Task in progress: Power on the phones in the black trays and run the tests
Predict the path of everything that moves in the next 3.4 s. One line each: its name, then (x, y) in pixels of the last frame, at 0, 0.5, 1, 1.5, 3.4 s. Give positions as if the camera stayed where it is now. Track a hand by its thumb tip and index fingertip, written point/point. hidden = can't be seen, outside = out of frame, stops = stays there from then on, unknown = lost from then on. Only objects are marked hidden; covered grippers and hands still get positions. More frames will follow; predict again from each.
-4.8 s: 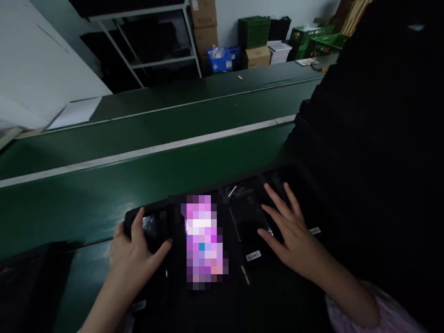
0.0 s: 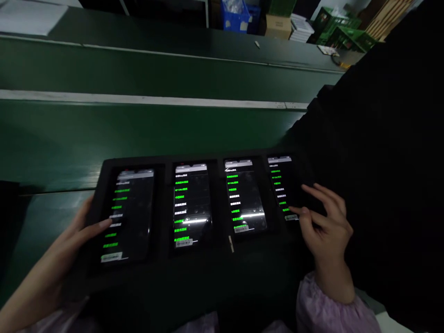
black tray with four phones: (201, 213) (210, 205) (200, 200) (208, 201) hidden
black tray with four phones: (7, 222) (7, 222) (7, 222) (7, 222) (242, 207)
left hand: (119, 214)/(93, 188) (118, 210)/(108, 185) (98, 229)/(102, 185) (16, 222)/(12, 205) unknown
right hand: (307, 207)/(291, 212) (252, 220)/(240, 218) (207, 230)/(193, 226) (221, 228)/(201, 226) (346, 204)/(336, 188)

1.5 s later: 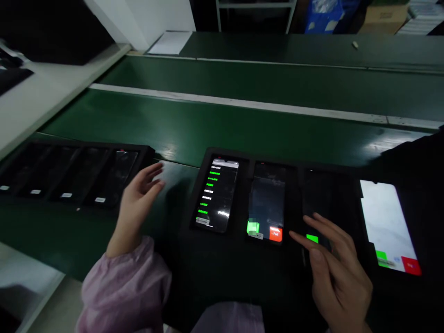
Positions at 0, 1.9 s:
black tray with four phones: (73, 174) outside
right hand: (311, 243)/(288, 233) outside

